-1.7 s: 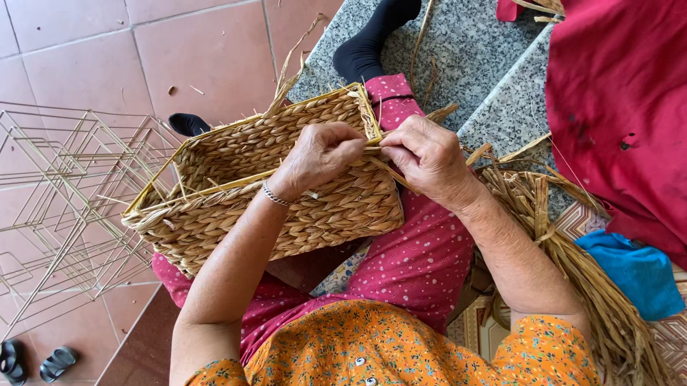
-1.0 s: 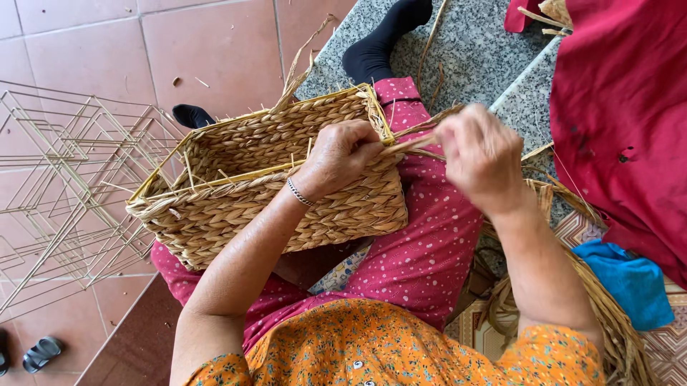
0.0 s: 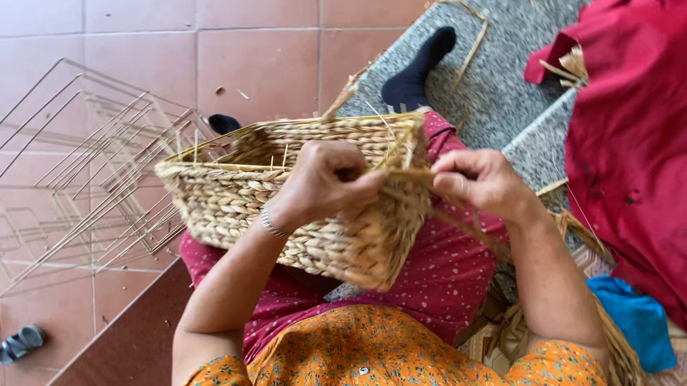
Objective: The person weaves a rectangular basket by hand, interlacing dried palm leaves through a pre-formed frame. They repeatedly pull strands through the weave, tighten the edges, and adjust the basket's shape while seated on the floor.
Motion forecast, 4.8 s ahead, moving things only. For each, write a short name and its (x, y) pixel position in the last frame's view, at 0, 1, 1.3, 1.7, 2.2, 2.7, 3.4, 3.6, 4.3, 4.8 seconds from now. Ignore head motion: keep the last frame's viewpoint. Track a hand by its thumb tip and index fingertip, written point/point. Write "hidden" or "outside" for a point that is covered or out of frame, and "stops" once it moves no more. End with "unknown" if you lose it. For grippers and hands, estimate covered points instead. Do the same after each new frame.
rectangular woven basket: (301, 193) (320, 199) (309, 205) (308, 205) (303, 209) (294, 209) (318, 204) (326, 201) (321, 201) (331, 199)
left hand: (380, 175)/(361, 184) (269, 250)/(250, 245) (274, 246)/(242, 228) (269, 241)/(250, 235) (270, 238)/(261, 227) (291, 242)/(284, 205) (286, 236)/(275, 229) (299, 212)/(289, 203) (305, 209)/(302, 176) (312, 226)/(297, 220)
right hand: (438, 183)/(434, 180) (355, 219)/(355, 208) (338, 241)/(337, 225) (337, 212)/(343, 204) (325, 190)/(330, 186) (295, 230)/(294, 228) (320, 208)/(340, 203) (328, 226)/(346, 226) (341, 233)/(322, 218) (381, 232)/(373, 200)

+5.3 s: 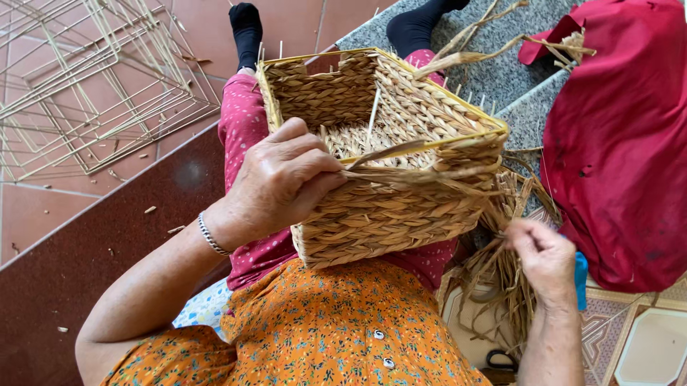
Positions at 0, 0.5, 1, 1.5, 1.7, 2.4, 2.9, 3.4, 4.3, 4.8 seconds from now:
rectangular woven basket: (378, 155) (374, 161) (373, 164) (374, 164) (373, 167) (372, 168) (374, 167) (365, 169) (354, 162) (356, 163)
long dried palm leaf strand: (499, 244) (580, 173) (461, 193) (424, 200) (492, 185) (491, 189) (440, 168) (444, 152) (419, 188) (427, 214)
left hand: (343, 181)/(333, 173) (344, 186)/(338, 173) (346, 211)/(344, 165) (357, 212)/(368, 186) (359, 207)/(359, 187) (353, 234)/(367, 200) (349, 254)/(365, 223) (316, 168)/(318, 158) (333, 218)/(364, 208) (347, 196)/(351, 193)
right hand: (512, 231)/(508, 225) (504, 220)/(522, 205) (400, 203)/(393, 180) (415, 225)/(413, 217) (370, 234)/(386, 205) (401, 223)/(398, 202) (372, 200)/(375, 187) (363, 212)/(362, 200) (343, 246)/(353, 210) (357, 252)/(385, 226)

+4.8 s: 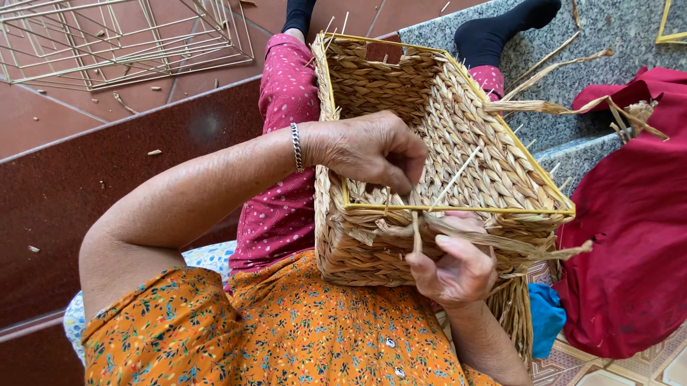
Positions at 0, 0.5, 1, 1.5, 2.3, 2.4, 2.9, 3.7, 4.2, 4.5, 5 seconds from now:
rectangular woven basket: (429, 166) (434, 173) (437, 176) (442, 175) (438, 175) (442, 174) (444, 173) (440, 169) (447, 171) stops
long dried palm leaf strand: (499, 240) (508, 309) (508, 304) (385, 57) (393, 96) (401, 88) (410, 80) (379, 96) (399, 109) (390, 118) (373, 119)
left hand: (405, 196)/(408, 193) (409, 195)/(432, 196) (395, 133)/(413, 133) outside/(343, 24) (419, 205)/(401, 210) (423, 206)/(398, 209) (438, 194)/(430, 177) (454, 171)/(480, 145) (374, 213)/(404, 167) (399, 199)/(403, 183) (397, 196)/(388, 185)
right hand: (409, 256)/(449, 240) (408, 236)/(414, 228) (414, 238)/(424, 235) (415, 233)/(427, 227) (408, 231)/(400, 222) (409, 231)/(403, 224) (417, 235)/(427, 232) (436, 214)/(449, 201) (439, 220)/(452, 212) (429, 208)/(452, 196) (446, 204)/(466, 202)

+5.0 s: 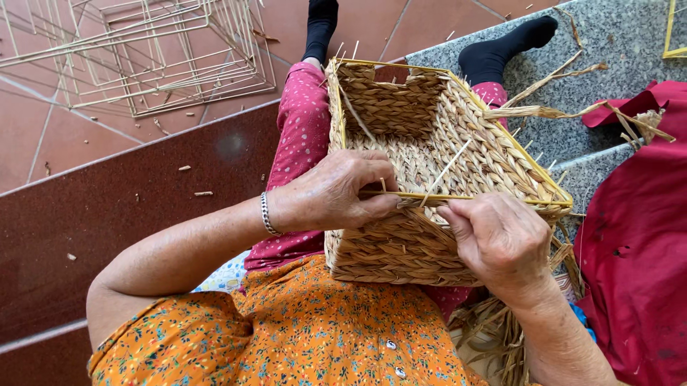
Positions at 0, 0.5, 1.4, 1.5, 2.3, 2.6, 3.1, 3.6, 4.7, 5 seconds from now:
rectangular woven basket: (438, 177) (440, 171) (441, 174) (441, 178) (442, 172) (438, 172) (423, 171) (410, 180) (414, 169) (417, 166)
long dried palm leaf strand: (367, 131) (415, 134) (444, 319) (441, 323) (385, 276) (379, 283) (423, 269) (436, 272) (415, 268) (412, 266)
left hand: (392, 202)/(384, 191) (384, 193)/(384, 152) (412, 218)/(421, 207) (410, 210)/(420, 199) (387, 227)/(407, 204) (387, 234)/(410, 214) (427, 167)/(414, 164) (437, 190)/(457, 199) (482, 189)/(483, 185) (456, 141)/(444, 142)
right hand: (440, 208)/(458, 206) (462, 212)/(471, 206) outside/(547, 367) (544, 381)/(548, 362) (444, 193)/(460, 190) (441, 190)/(455, 181) (439, 199)/(454, 190) (447, 205)/(464, 162) (418, 224)/(431, 209) (420, 223)/(423, 212)

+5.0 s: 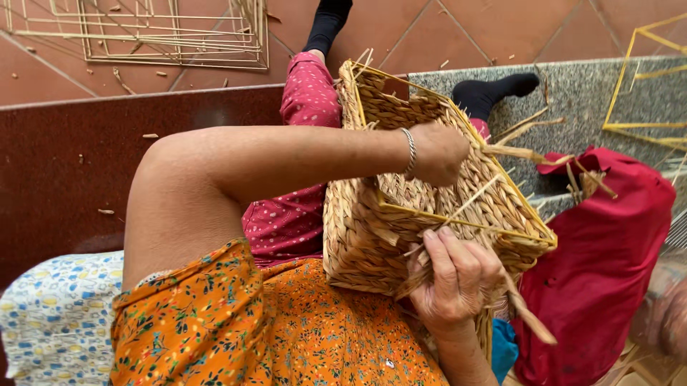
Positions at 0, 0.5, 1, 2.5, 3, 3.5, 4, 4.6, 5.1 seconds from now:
rectangular woven basket: (429, 188) (457, 191) (468, 194) (484, 200) (485, 208) (485, 216) (477, 207) (468, 199) (469, 196)
long dried palm leaf strand: (410, 281) (416, 266) (421, 266) (437, 264) (438, 274) (450, 279) (464, 263) (433, 257) (431, 254)
left hand: (449, 169)/(437, 167) (456, 80)/(443, 102) (460, 155)/(460, 143) (424, 211)/(419, 202) (550, 224)/(559, 206) (516, 239)/(537, 225) (356, 268)/(389, 263) (422, 205)/(428, 190) (415, 221)/(427, 205)
right hand: (420, 241)/(430, 231) (416, 236)/(434, 217) (423, 235)/(434, 217) (421, 230)/(450, 220) (422, 224)/(463, 215) (444, 213)/(462, 202) (456, 204)/(467, 183) (455, 187)/(469, 175) (447, 184)/(461, 182)

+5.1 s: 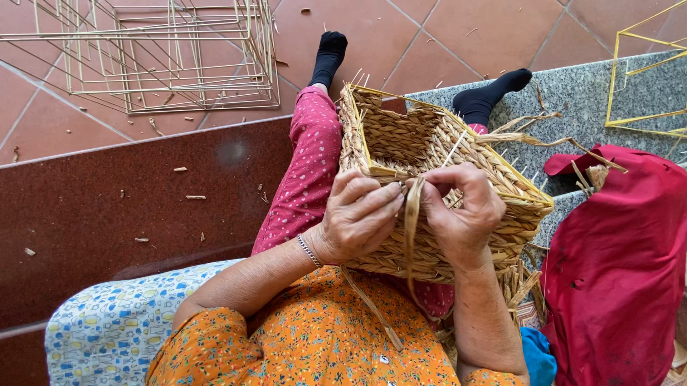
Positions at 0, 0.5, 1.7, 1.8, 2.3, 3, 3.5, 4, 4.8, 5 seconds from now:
rectangular woven basket: (438, 184) (434, 186) (434, 179) (433, 176) (437, 181) (430, 183) (433, 178) (433, 171) stops
long dried palm leaf strand: (410, 241) (307, 222) (274, 207) (273, 208) (259, 210) (311, 183) (311, 175) (316, 184) (318, 182) (318, 174)
left hand: (394, 213)/(400, 196) (369, 212)/(345, 151) (389, 217)/(393, 198) (376, 216)/(392, 196) (332, 242)/(345, 224) (300, 153)/(279, 99) (339, 220)/(341, 185) (375, 267)/(376, 241) (373, 258)/(377, 234) (368, 248)/(377, 216)
right hand: (419, 177)/(428, 172) (403, 184)/(406, 174) (407, 184)/(413, 185) (407, 185)/(413, 185) (404, 185)/(425, 163) (401, 220)/(385, 206) (393, 222)/(386, 212) stops

